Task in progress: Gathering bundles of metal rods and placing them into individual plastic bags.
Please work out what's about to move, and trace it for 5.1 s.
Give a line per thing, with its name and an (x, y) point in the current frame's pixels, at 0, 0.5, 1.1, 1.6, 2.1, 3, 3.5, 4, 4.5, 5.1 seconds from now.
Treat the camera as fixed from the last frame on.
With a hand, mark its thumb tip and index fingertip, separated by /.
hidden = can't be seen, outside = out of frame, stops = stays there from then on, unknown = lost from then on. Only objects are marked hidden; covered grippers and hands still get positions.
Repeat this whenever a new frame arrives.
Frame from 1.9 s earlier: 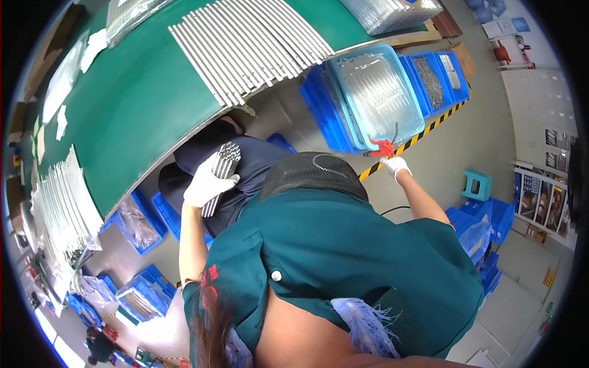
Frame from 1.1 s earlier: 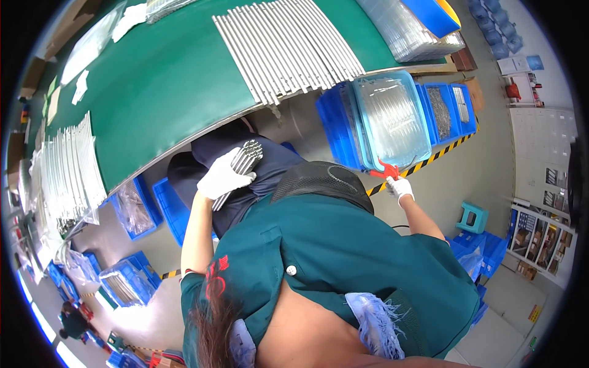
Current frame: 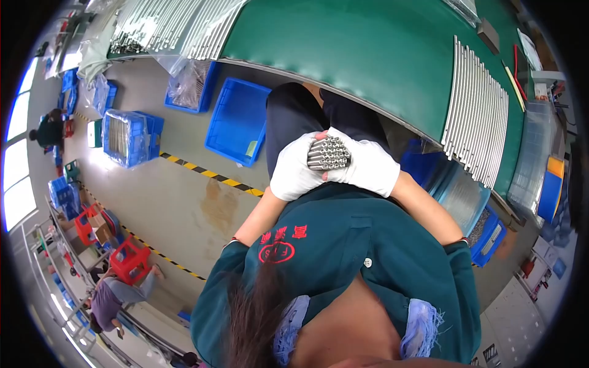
bundle of metal rods: (326, 154) (335, 142) (344, 120) (338, 124) (333, 135) (312, 163) (313, 172) (317, 173) (322, 177) (319, 183)
left hand: (334, 167)/(324, 137) (344, 160)/(330, 130) (357, 146)/(354, 119) (351, 139)/(338, 121) (339, 161)/(335, 125) (323, 169)/(308, 144) (321, 170)/(307, 154) (324, 172)/(312, 154) (328, 171)/(318, 155) (322, 172)/(317, 161)
right hand: (322, 178)/(322, 135) (329, 164)/(329, 126) (349, 139)/(345, 93) (342, 141)/(338, 96) (327, 158)/(324, 117) (309, 192)/(306, 146) (312, 198)/(301, 148) (318, 198)/(306, 152) (327, 197)/(312, 157) (329, 194)/(311, 167)

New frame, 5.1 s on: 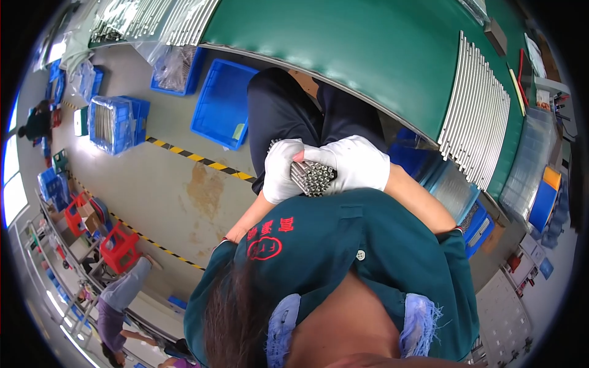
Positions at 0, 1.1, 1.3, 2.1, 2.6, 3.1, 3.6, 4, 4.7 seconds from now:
bundle of metal rods: (307, 175) (306, 174) (310, 161) (243, 133) outside outside outside stops
left hand: (312, 162)/(306, 150) (311, 161)/(306, 149) (317, 161)/(311, 141) (220, 110)/(226, 111) outside (424, 39)/outside (430, 37)/outside (424, 39)/outside (423, 34)/outside
right hand: (318, 186)/(300, 158) (317, 187)/(299, 155) (316, 186)/(306, 144) (344, 161)/(335, 140) (347, 92)/(387, 43) (328, 36)/(349, 9) (331, 35)/(350, 1) (336, 31)/outside (336, 32)/outside

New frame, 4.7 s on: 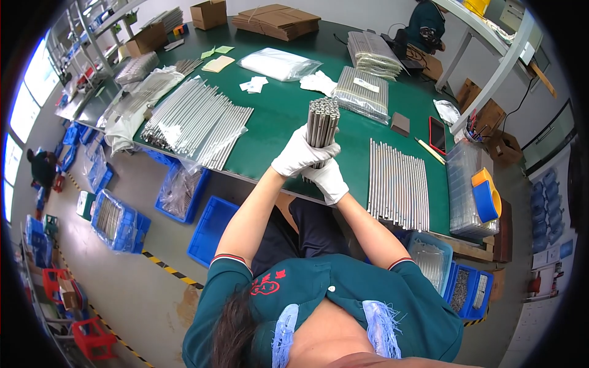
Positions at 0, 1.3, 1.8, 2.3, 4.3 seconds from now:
bundle of metal rods: (321, 132) (342, 156) (342, 156) (342, 155) (311, 153)
clear plastic bag: (211, 137) (211, 135) (206, 131) (205, 130) (322, 151)
left hand: (337, 152)/(334, 131) (250, 123)/(230, 109) (215, 141)/(206, 144) (207, 143)/(205, 142) (350, 197)/(364, 186)
right hand: (297, 167)/(306, 142) (346, 157)/(334, 155) (347, 156)/(334, 155) (347, 156)/(333, 154) (335, 175)/(308, 168)

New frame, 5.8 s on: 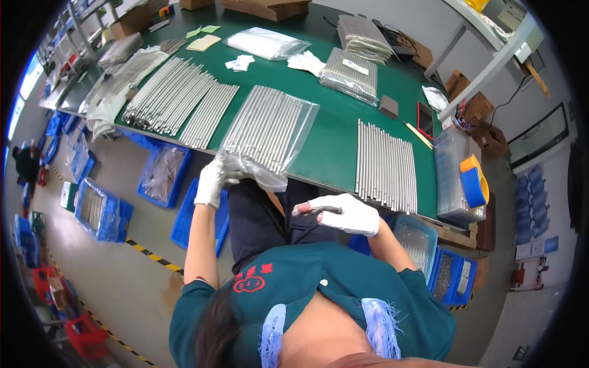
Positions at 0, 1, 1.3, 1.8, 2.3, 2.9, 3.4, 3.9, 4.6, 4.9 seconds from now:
bundle of metal rods: (387, 167) (367, 161) (358, 162) (351, 166) (351, 178) (357, 176) (352, 183) (337, 110) (346, 117) (344, 117)
left hand: (223, 152)/(234, 156) (322, 153)/(323, 141) (337, 135)/(336, 125) (350, 125)/(345, 119) (353, 140)/(353, 130) (336, 188)/(358, 187) (354, 201)/(367, 171) (354, 98)/(351, 93) (350, 152)/(344, 121) (343, 156)/(338, 132)
right hand: (316, 220)/(299, 208) (353, 171)/(355, 140) (362, 150)/(365, 126) (354, 133)/(355, 124) (362, 147)/(366, 130) (379, 195)/(370, 174) (334, 199)/(328, 157) (305, 140)/(319, 118) (332, 108)/(336, 76) (325, 110)/(339, 85)

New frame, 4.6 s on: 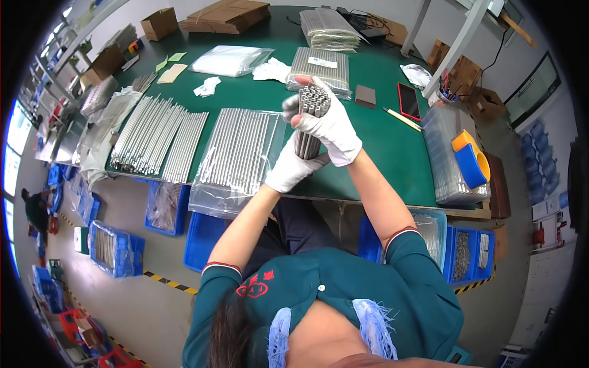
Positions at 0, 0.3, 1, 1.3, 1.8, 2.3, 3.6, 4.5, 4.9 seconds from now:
bundle of metal rods: (310, 124) (311, 124) (298, 214) (298, 232) (283, 230) (291, 229) stops
red air blow gun: hidden hidden hidden hidden hidden (395, 293) (369, 239) (362, 239) (364, 241)
left hand: (328, 156)/(317, 125) (325, 161)/(317, 136) (292, 226)/(288, 211) (282, 239)/(282, 227) (309, 227)/(307, 216) (306, 231)/(306, 217) (308, 235)/(308, 221) (311, 229)/(306, 216) (310, 229)/(305, 217)
right hand: (290, 120)/(294, 83) (286, 123)/(298, 92) (305, 224)/(302, 189) (313, 216)/(308, 218) (311, 219)/(311, 207) (363, 308)/(359, 319) (367, 250)/(366, 241) (359, 250)/(356, 249) (360, 251)/(357, 246)

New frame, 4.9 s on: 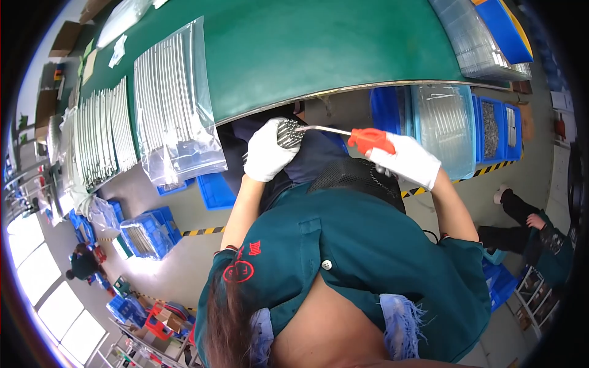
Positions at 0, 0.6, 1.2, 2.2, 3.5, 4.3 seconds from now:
red air blow gun: (369, 141) (373, 141) (376, 140) (384, 136) (365, 138) (369, 136)
left hand: (299, 135)/(287, 122) (300, 134)/(289, 121) (300, 135)/(290, 120) (301, 137)/(292, 121) (296, 158)/(298, 138) (297, 155)/(299, 139)
right hand: (368, 154)/(364, 144) (371, 153)/(370, 147) (374, 154)/(371, 145) (382, 151)/(383, 133) (365, 155)/(364, 145) (366, 147)/(365, 141)

